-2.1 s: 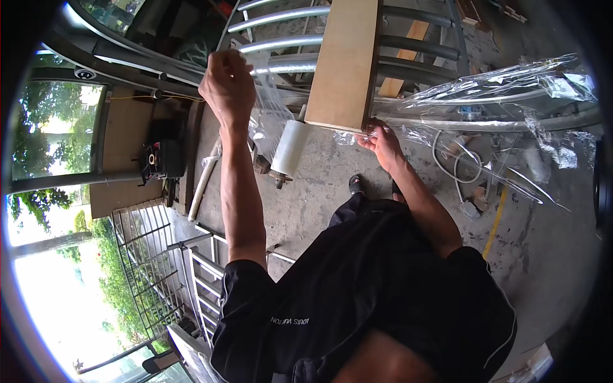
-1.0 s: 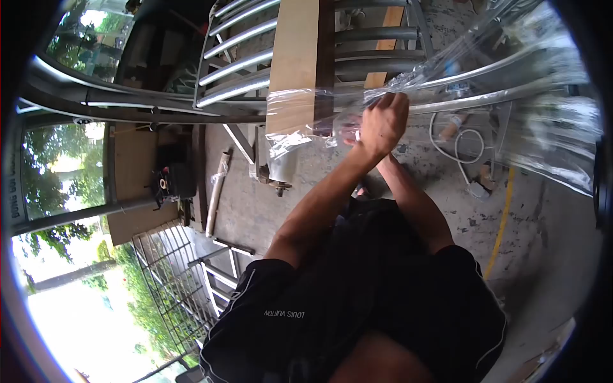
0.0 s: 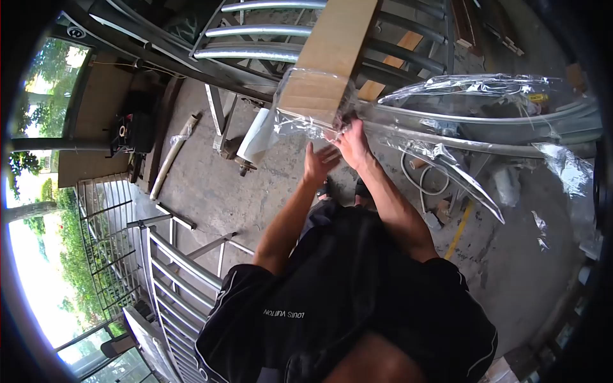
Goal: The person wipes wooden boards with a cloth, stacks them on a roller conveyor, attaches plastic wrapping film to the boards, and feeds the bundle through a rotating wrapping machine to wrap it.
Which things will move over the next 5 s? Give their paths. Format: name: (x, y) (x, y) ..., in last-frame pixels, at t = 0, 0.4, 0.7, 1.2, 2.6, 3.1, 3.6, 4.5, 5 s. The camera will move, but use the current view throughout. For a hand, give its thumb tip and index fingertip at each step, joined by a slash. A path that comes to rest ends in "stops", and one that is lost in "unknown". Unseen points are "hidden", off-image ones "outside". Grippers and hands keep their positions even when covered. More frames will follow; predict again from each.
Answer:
clear plastic wrapping film: (308, 103) (306, 100) (305, 99) (303, 99) (195, 138) (206, 116) (299, 104) (305, 103) (305, 107)
clear plastic wrapping film: (460, 120) (461, 112) (468, 123) (470, 135) (461, 134) (465, 134) (478, 129) (494, 152) (470, 142)
left hand: (309, 142)/(328, 144) (289, 127)/(322, 116) (299, 125)/(315, 116) (299, 123)/(311, 113) (168, 158)/(186, 144) (185, 131)/(189, 110) (358, 115)/(360, 105) (344, 127)/(342, 136) (338, 138)/(347, 127)
right hand: (354, 113)/(337, 112) (354, 116)/(341, 116) (351, 137)/(357, 129) (352, 136)/(354, 129) (349, 123)/(347, 115) (348, 119)/(345, 114) (359, 127)/(351, 117) (379, 153)/(384, 149) (348, 126)/(342, 125)

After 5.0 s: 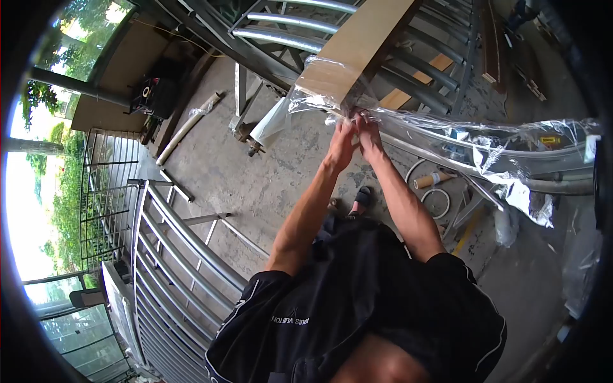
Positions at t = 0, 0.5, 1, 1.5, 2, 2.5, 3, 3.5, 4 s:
clear plastic wrapping film: (321, 88) (320, 87) (342, 89) (332, 81) (327, 89) (327, 90) (329, 88) (338, 99) (336, 98)
clear plastic wrapping film: (469, 148) (473, 150) (423, 86) (408, 72) (492, 96) (409, 70) hidden hidden hidden
left hand: (344, 120)/(356, 116) (332, 90)/(323, 89) (339, 89)/(336, 88) (328, 86)/(324, 87) (340, 91)/(315, 105) (338, 89)/(313, 107) (331, 89)/(317, 87) (343, 106)/(326, 99) (335, 113)/(337, 116)
right hand: (356, 115)/(352, 114) (394, 252)/(399, 249) (415, 289)/(414, 289) (431, 325)/(429, 328) (436, 315)/(437, 312) (426, 326)/(425, 326) (434, 314)/(433, 311) stops

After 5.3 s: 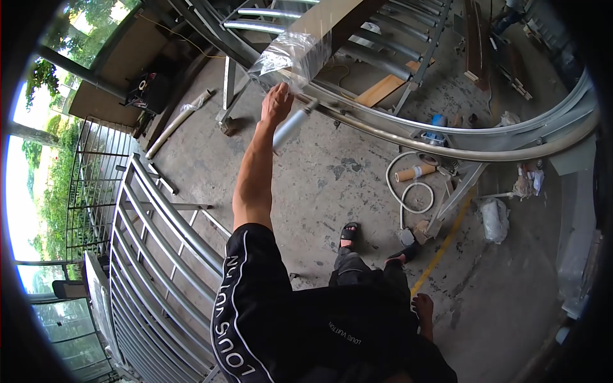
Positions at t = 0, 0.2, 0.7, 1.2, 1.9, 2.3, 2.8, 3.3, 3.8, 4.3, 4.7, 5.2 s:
stack of long wooden boards: (324, 29) (324, 29) (324, 29) (324, 29) (330, 24) (325, 26) (306, 54) (317, 43) (310, 47) (293, 65) (293, 67) (325, 37)
clear plastic wrapping film: (290, 57) (290, 57) (290, 57) (290, 57) (294, 54) (278, 70) (249, 114) (239, 122) (241, 122) (230, 140) (230, 142) (253, 110)
left hand: (293, 97)/(288, 92) (297, 92)/(279, 82) (274, 65)/(255, 65) (290, 68)/(280, 67) (284, 48)/(277, 56) (269, 69)/(259, 87) (231, 113)/(235, 114) (229, 124)/(222, 142) (225, 129)/(221, 145) (201, 143)/(196, 146) (203, 165)/(217, 149) (235, 109)/(243, 106)
right hand: (418, 296)/(418, 294) (416, 295)/(416, 292) (412, 301)/(414, 298) (411, 298)/(410, 297) (415, 296)/(414, 292) (412, 284)/(412, 283) (410, 280)/(410, 278) (405, 295)/(405, 290) (393, 309)/(394, 304) (393, 305)/(392, 303) (394, 306)/(393, 303) (395, 313)/(394, 311)

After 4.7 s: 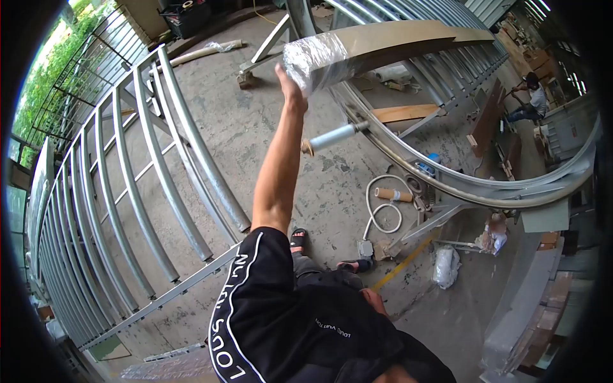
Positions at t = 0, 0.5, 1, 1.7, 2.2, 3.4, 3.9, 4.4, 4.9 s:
stack of long wooden boards: (388, 43) (408, 41) (381, 44) (365, 52) (356, 55) (368, 55) (360, 54) (341, 58) (320, 68)
clear plastic wrapping film: (314, 59) (330, 55) (309, 61) (275, 77) (267, 85) (272, 82) (275, 80) (276, 84) (243, 102)
left hand: (274, 64)/(286, 63) (318, 44)/(318, 50) (283, 53)/(296, 56) (239, 73)/(251, 78) (224, 82)/(236, 86) (229, 113)/(226, 92) (233, 86)/(211, 67) (265, 109)/(268, 63) (228, 127)/(230, 77)
right hand: (363, 293)/(361, 291) (362, 300)/(360, 299) (356, 286)/(355, 285) (349, 287)/(350, 281) (350, 283)/(350, 280) (333, 215)/(331, 215) (293, 115)/(290, 107) (294, 128)/(283, 119) (365, 294)/(369, 293)

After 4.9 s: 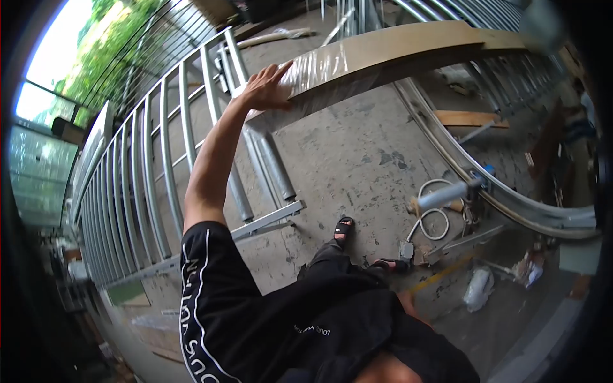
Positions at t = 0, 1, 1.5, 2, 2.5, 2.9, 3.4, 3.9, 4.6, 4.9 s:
stack of long wooden boards: (374, 59) (382, 61) (367, 65) (361, 65) (333, 75) (334, 74) (329, 76) (308, 84) (337, 71) (331, 72)
clear plastic wrapping film: (302, 84) (296, 91) (287, 94) (284, 96) (276, 102) (276, 101) (264, 109) (254, 112) (267, 103) (262, 107)
left hand: (286, 106)/(290, 61) (261, 129)/(260, 87) (258, 131)/(245, 98) (244, 145)/(234, 110) (230, 150)/(222, 122) (218, 158)/(212, 131) (201, 168)/(190, 142) (194, 169)/(178, 146) (195, 169)/(179, 145) (188, 174)/(172, 151)
right hand: (392, 293)/(395, 293) (387, 286)/(390, 283) (380, 270)/(382, 266) (381, 281)/(384, 278) (373, 257)/(374, 253) (378, 270)/(379, 268) (380, 262)/(382, 257) (382, 262)/(384, 258) (346, 230)/(346, 221) (333, 223)/(331, 214)

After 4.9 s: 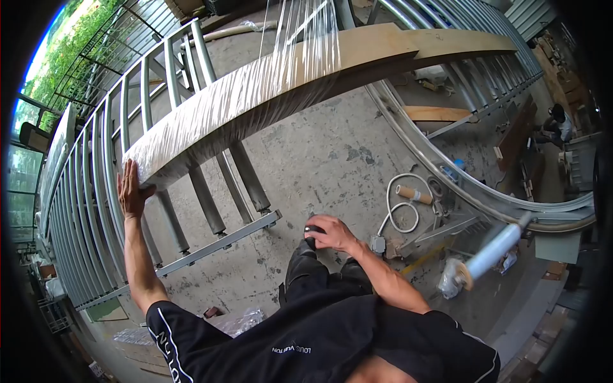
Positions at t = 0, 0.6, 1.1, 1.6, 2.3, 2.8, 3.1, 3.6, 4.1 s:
stack of long wooden boards: (306, 69) (286, 78) (315, 71) (313, 74) (311, 72) (290, 78) (279, 83) (281, 84) (276, 86)
clear plastic wrapping film: (230, 107) (216, 112) (240, 103) (242, 103) (252, 97) (214, 118) (203, 122) (210, 119) (204, 123)
left hand: (152, 186)/(133, 161) (141, 186)/(128, 155) (271, 58)/(263, 64) (272, 59)/(267, 61) (234, 124)/(241, 84) (186, 160)/(186, 114) (176, 166)/(170, 125) (170, 162)/(155, 137) (161, 172)/(147, 144)
right hand: (312, 232)/(309, 222) (252, 153)/(244, 108) (275, 161)/(293, 130) (259, 139)/(286, 103) (280, 209)/(288, 183) (313, 216)/(315, 202) (349, 265)/(350, 258) (365, 267)/(366, 259) (361, 264)/(360, 260)

